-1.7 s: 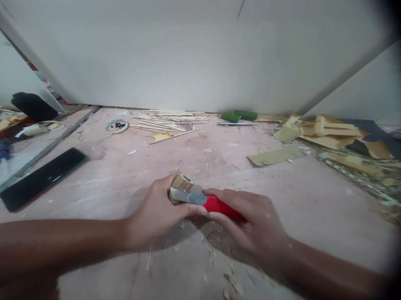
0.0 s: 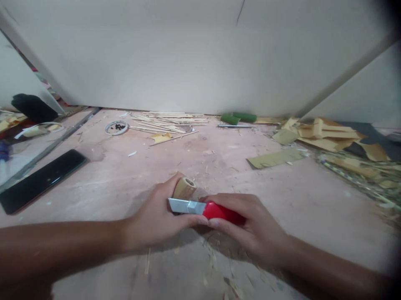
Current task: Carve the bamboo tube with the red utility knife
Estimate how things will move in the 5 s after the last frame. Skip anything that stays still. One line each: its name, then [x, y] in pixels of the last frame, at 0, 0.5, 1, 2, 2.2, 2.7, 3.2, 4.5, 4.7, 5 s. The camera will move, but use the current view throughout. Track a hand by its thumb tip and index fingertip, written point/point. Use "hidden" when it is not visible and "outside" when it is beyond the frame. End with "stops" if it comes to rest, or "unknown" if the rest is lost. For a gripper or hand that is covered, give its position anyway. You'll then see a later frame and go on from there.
left hand: [209, 221]/[191, 200] [207, 211]/[190, 183] [191, 212]/[191, 199] [201, 214]/[192, 199] [200, 216]/[194, 193] [200, 217]/[194, 202] [199, 211]/[190, 195] [195, 213]/[188, 198] [195, 213]/[189, 199] [196, 216]/[195, 207]
right hand: [206, 218]/[206, 216] [207, 212]/[204, 208] [208, 217]/[206, 213] [209, 220]/[204, 209] [212, 217]/[205, 202] [211, 220]/[205, 207] [214, 214]/[206, 202] [213, 218]/[206, 198] stops

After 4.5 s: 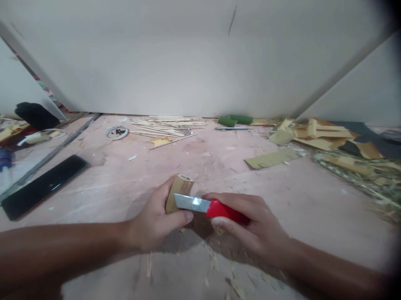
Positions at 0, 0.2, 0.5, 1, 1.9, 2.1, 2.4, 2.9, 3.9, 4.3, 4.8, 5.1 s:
red utility knife: [213, 208] [213, 210] [212, 212] [213, 207] [227, 188] [226, 189] [217, 198] [212, 204] [211, 211] [210, 203] [209, 207] [208, 210]
left hand: [195, 214]/[187, 200] [194, 215]/[188, 201] [196, 218]/[194, 208] [196, 214]/[188, 201] [198, 199]/[197, 193] [198, 203]/[194, 185] [167, 166]/[188, 182] [194, 204]/[193, 178] [207, 214]/[194, 192] [203, 201]/[185, 192] [206, 216]/[197, 182] [208, 217]/[197, 193]
right hand: [212, 219]/[204, 199] [212, 221]/[205, 201] [212, 221]/[205, 202] [211, 216]/[205, 197] [223, 195]/[220, 193] [223, 201]/[220, 184] [219, 209]/[214, 199] [213, 210]/[207, 203] [214, 217]/[204, 206] [213, 210]/[205, 196] [211, 215]/[202, 201] [209, 218]/[202, 208]

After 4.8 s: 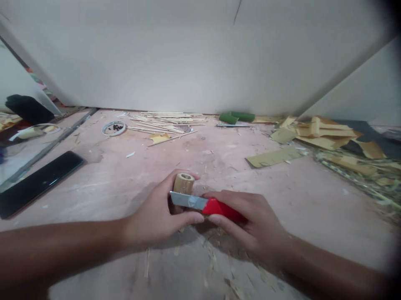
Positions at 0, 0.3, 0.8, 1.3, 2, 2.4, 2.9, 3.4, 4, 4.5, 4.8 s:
short bamboo tube: [182, 189] [183, 191] [178, 189] [177, 186] [176, 191] [173, 190] [179, 193] [180, 194] [177, 191] stops
red utility knife: [210, 207] [209, 209] [209, 205] [209, 199] [210, 203] [220, 188] [209, 206] [208, 208] [208, 204] [217, 187] [210, 202]
left hand: [207, 216]/[198, 181] [209, 217]/[197, 191] [207, 213]/[186, 198] [207, 206]/[187, 195] [204, 207]/[183, 200] [199, 193]/[181, 199] [202, 213]/[194, 192] [206, 217]/[195, 196] [203, 208]/[187, 200] [200, 200]/[188, 194] [202, 211]/[194, 190]
right hand: [211, 214]/[203, 200] [210, 217]/[202, 207] [211, 211]/[203, 198] [211, 207]/[204, 194] [210, 211]/[210, 208] [217, 195]/[217, 196] [208, 213]/[209, 210] [209, 216]/[207, 213] [207, 212]/[209, 210] [215, 194]/[215, 196] [210, 210]/[208, 205]

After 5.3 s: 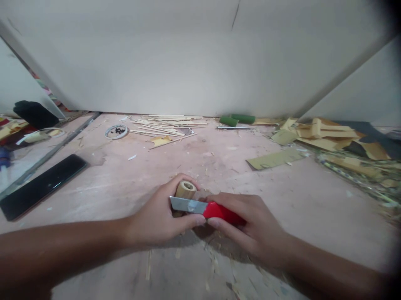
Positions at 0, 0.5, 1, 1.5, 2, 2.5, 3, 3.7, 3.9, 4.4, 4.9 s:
short bamboo tube: [184, 195] [185, 197] [183, 197] [177, 190] [183, 192] [180, 191] [177, 190] [178, 187] [180, 191] [179, 194] [174, 186]
red utility knife: [209, 210] [209, 213] [210, 211] [222, 188] [209, 208] [211, 205] [211, 202] [210, 198] [208, 204] [210, 207] [223, 175]
left hand: [207, 219]/[200, 192] [210, 225]/[204, 188] [210, 220]/[190, 203] [202, 192]/[186, 197] [208, 216]/[199, 189] [208, 208]/[186, 200] [208, 205]/[187, 199] [201, 204]/[191, 186] [207, 212]/[195, 187] [207, 213]/[185, 199] [200, 187]/[181, 196]
right hand: [210, 217]/[205, 210] [209, 222]/[202, 211] [212, 216]/[210, 211] [218, 192]/[220, 196] [209, 215]/[208, 213] [210, 210]/[210, 207] [209, 209]/[210, 202] [210, 207]/[210, 204] [207, 213]/[208, 211] [209, 214]/[207, 212] [222, 181]/[223, 191]

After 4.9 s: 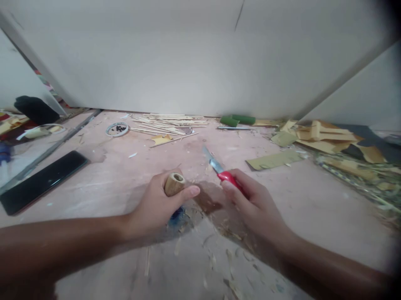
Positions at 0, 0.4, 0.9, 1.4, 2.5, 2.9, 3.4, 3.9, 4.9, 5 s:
red utility knife: [223, 174] [206, 201] [208, 206] [210, 193] [221, 183] [220, 187] [217, 192] [223, 185] [239, 169] [240, 167]
left hand: [200, 185]/[181, 194] [207, 212]/[190, 190] [208, 215]/[186, 197] [204, 196]/[181, 197] [193, 184]/[179, 183] [191, 186]/[172, 189] [186, 185]/[177, 190] [188, 194]/[177, 196] [193, 192]/[191, 167] [183, 205]/[183, 183]
right hand: [222, 180]/[222, 190] [206, 208]/[205, 206] [206, 212]/[207, 211] [219, 177]/[224, 177] [216, 192]/[217, 194] [215, 195]/[215, 196] [214, 200]/[214, 201] [218, 192]/[217, 193] unknown

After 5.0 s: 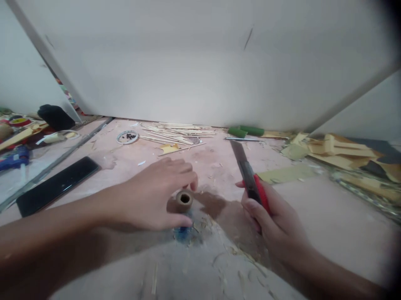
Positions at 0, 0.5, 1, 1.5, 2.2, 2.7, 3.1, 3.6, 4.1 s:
short bamboo tube: [183, 203] [188, 190] [191, 203] [210, 201] [210, 212] [200, 203] [200, 208] [191, 210] [191, 209]
red utility knife: [251, 182] [245, 192] [237, 205] [234, 204] [234, 219] [243, 210] [239, 216] [232, 223] [238, 217]
left hand: [193, 219]/[193, 196] [204, 199]/[197, 186] [202, 209]/[206, 198] [200, 210]/[212, 193] [205, 209]/[206, 215] [196, 203]/[188, 217] [188, 217]/[214, 210] [203, 228]/[213, 217] [206, 227]/[205, 212]
right hand: [245, 195]/[236, 185] [241, 200]/[236, 195] [231, 212]/[233, 208] [237, 212]/[229, 202] [238, 226]/[229, 215] [240, 217]/[240, 217] [235, 225]/[235, 222] [228, 231]/[229, 228] [234, 223]/[243, 230]

